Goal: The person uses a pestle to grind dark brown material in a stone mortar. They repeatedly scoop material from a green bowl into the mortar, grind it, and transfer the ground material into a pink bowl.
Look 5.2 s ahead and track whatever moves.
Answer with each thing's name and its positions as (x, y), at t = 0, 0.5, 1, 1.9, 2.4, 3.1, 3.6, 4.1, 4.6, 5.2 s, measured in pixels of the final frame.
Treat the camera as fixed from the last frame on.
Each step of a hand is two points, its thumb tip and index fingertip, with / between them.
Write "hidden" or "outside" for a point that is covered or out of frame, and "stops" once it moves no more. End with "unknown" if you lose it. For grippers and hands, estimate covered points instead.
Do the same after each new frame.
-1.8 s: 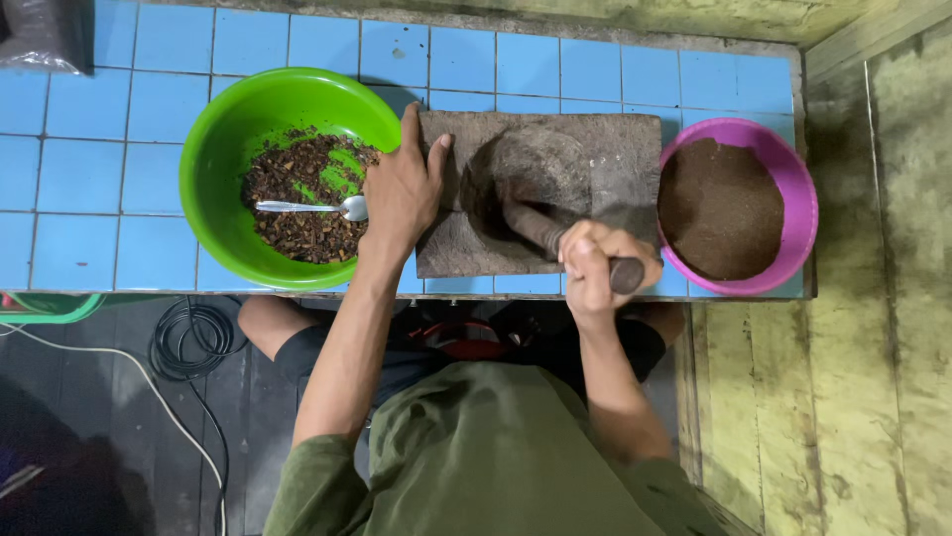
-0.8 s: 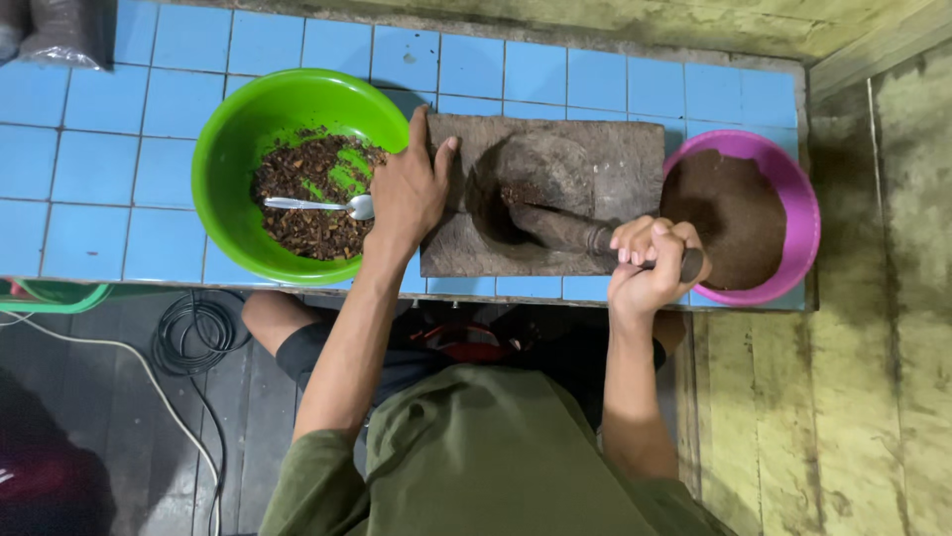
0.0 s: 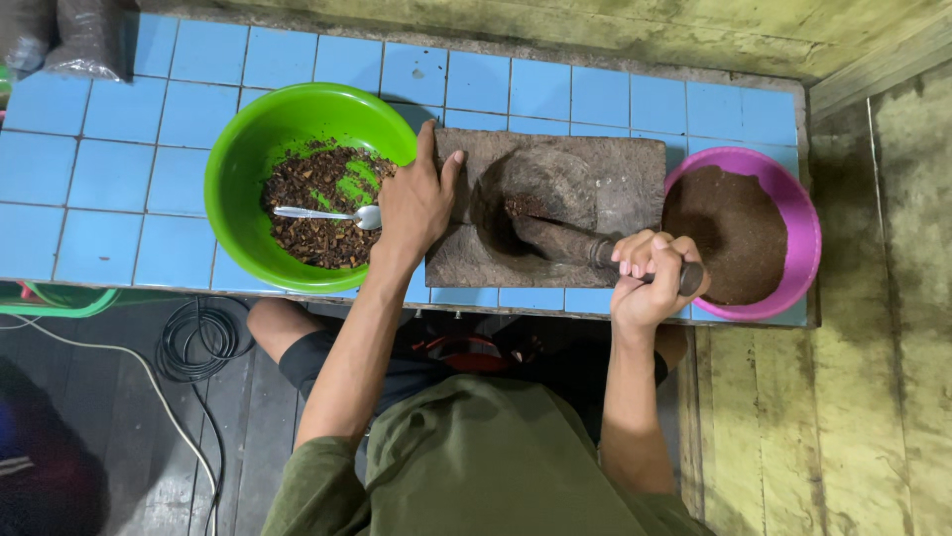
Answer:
dark wooden pestle: (602, 253) (651, 264) (616, 256) (571, 257) (592, 243) (604, 246) (592, 252) (616, 248) (613, 265) (577, 271)
right hand: (656, 240)/(655, 276) (708, 264)/(703, 299) (677, 242)/(683, 278) (579, 253)/(584, 286) (621, 228)/(624, 264) (649, 232)/(652, 268) (627, 247)/(630, 281) (654, 234)/(655, 270) (653, 255)/(660, 293) (581, 271)/(593, 310)

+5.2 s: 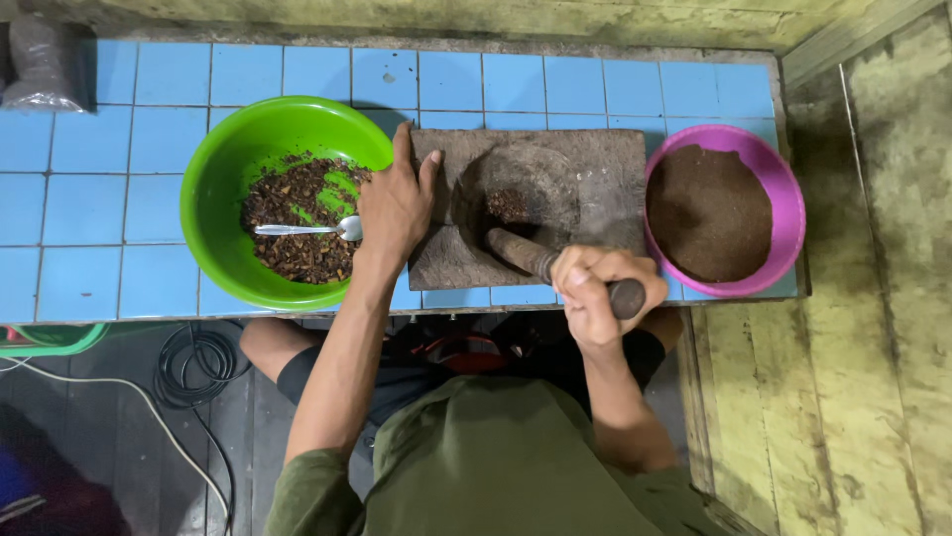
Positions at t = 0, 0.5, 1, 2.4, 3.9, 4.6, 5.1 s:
dark wooden pestle: (559, 268) (594, 247) (598, 242) (571, 253) (598, 235) stops
left hand: (435, 151)/(408, 129) (437, 152)/(408, 130) (434, 153)/(408, 129) (436, 153)/(409, 128) (436, 152)/(408, 125) (278, 236)/(288, 224) (299, 226)/(299, 223)
right hand: (563, 268)/(579, 305) (616, 230)/(627, 265) (648, 221)/(654, 257) (605, 242)/(618, 273) (656, 215)/(659, 249) stops

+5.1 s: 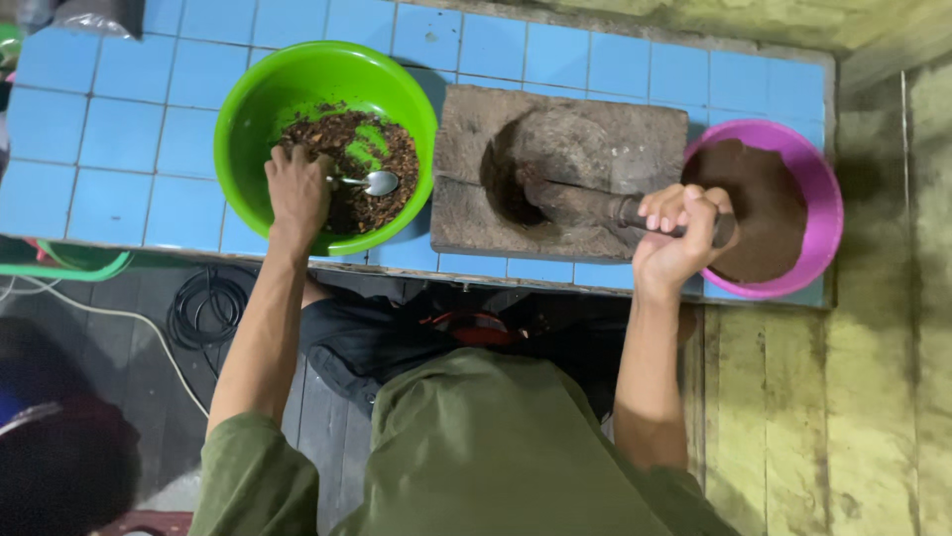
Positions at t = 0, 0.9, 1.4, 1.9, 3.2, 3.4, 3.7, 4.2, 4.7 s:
dark wooden pestle: (625, 210) (627, 209) (632, 218) (641, 217) (663, 234) (664, 226) (658, 227) (673, 224) (678, 228)
metal spoon: (342, 180) (344, 141) (456, 151) (511, 177) (524, 168) (532, 175) (524, 158) (518, 190) (516, 189)
left hand: (327, 178)/(328, 174) (316, 156)/(299, 142) (467, 149)/(469, 146) (511, 186)/(512, 183) (531, 165)/(533, 167) (527, 186)/(530, 184) (522, 163)/(525, 160) (515, 185)/(522, 185) (512, 189)/(518, 185)
right hand: (691, 190)/(689, 227) (686, 194)/(690, 227) (701, 202)/(694, 240) (693, 208)/(688, 245) (749, 242)/(727, 274) (761, 238)/(734, 269) (761, 243)/(735, 271) (783, 243)/(752, 271) (788, 247)/(755, 275)

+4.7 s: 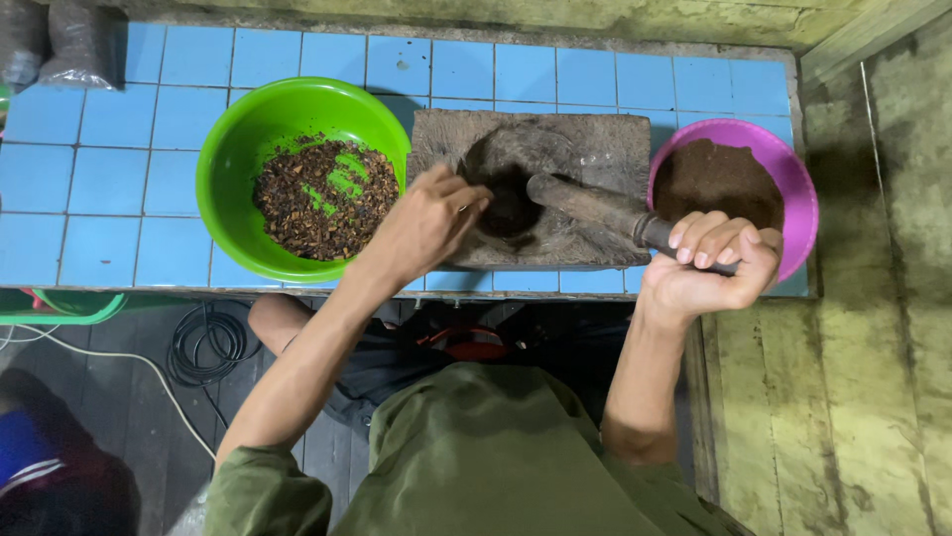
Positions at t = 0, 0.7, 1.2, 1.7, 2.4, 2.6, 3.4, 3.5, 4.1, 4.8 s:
dark wooden pestle: (647, 229) (644, 237) (644, 238) (643, 241) (643, 237) (640, 238) (632, 229) (630, 227) (602, 225) (614, 231)
metal spoon: (485, 204) (490, 203) (489, 205) (488, 187) (488, 198) (483, 199) (349, 181) (340, 185) (407, 187) (483, 208)
left hand: (484, 205)/(490, 200) (489, 211)/(483, 208) (493, 209)/(492, 208) (489, 187)/(494, 187) (485, 195)/(494, 194) (480, 195)/(487, 196) (309, 172)/(339, 176) (293, 174)/(328, 176) (376, 186)/(397, 186) (486, 202)/(483, 206)
right hand: (752, 240)/(724, 270) (742, 242)/(719, 272) (742, 240)/(721, 273) (741, 240)/(720, 273) (751, 241)/(726, 274) (748, 242)/(723, 275) (724, 218)/(705, 257) (710, 209)/(693, 246) (670, 207)/(661, 246) (691, 222)/(679, 255)

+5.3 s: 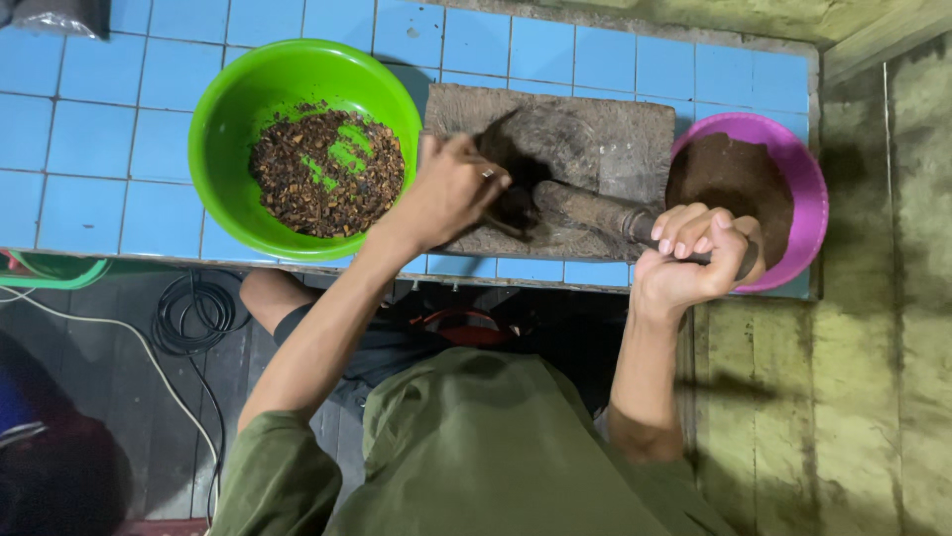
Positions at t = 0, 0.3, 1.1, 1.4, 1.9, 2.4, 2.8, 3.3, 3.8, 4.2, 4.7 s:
dark wooden pestle: (638, 225) (643, 228) (598, 224) (604, 219) (586, 222) (591, 237) (620, 235) (604, 231) (608, 217) (642, 221) (624, 229)
metal spoon: (497, 180) (451, 170) (328, 181) stops
left hand: (504, 183)/(499, 187) (439, 175)/(454, 166) (311, 182)/(304, 176) (311, 178)/(288, 163) (466, 150)/(442, 90) (457, 146)/(445, 82) stops
right hand: (722, 223)/(705, 256) (724, 221)/(707, 257) (634, 214)/(638, 249) (639, 202)/(644, 240) (604, 219)/(615, 255) (598, 234)/(613, 269) (646, 218)/(655, 255) (624, 224)/(634, 262) (645, 209)/(645, 244) (682, 204)/(686, 250) (666, 207)/(671, 253)

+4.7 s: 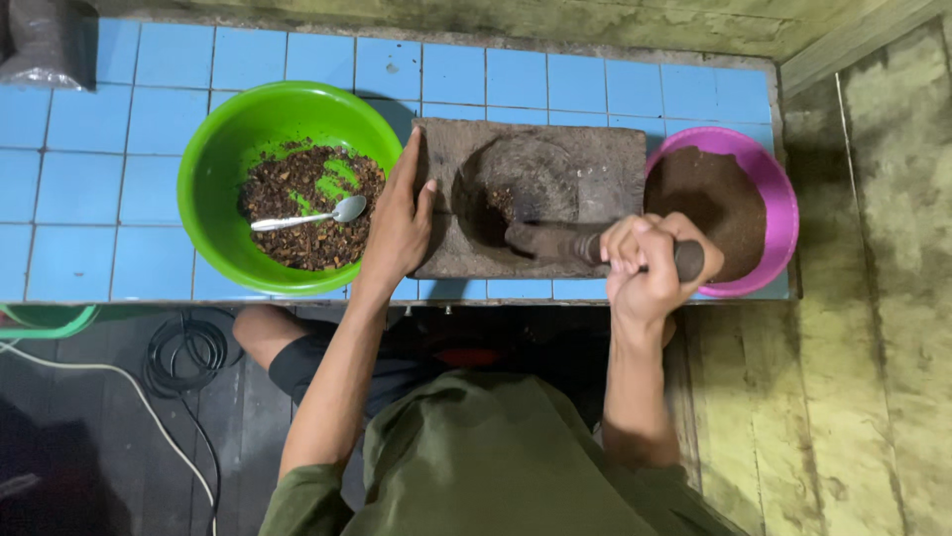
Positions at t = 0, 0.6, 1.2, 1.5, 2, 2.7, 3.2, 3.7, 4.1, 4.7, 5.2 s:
dark wooden pestle: (598, 247) (587, 259) (576, 261) (546, 234) (608, 254) (582, 235) (616, 237) (595, 241) (574, 242) (576, 228) (591, 259)
left hand: (432, 180)/(420, 122) (433, 182)/(421, 124) (439, 183)/(419, 124) stops
right hand: (635, 225)/(644, 267) (617, 250)/(630, 288) (592, 254)/(604, 290) (552, 220)/(555, 259) (645, 232)/(659, 277) (608, 219)/(616, 247) (659, 212)/(660, 256) (630, 214)/(639, 250) (600, 224)/(606, 262) (614, 209)/(609, 240) (629, 248)/(641, 287)

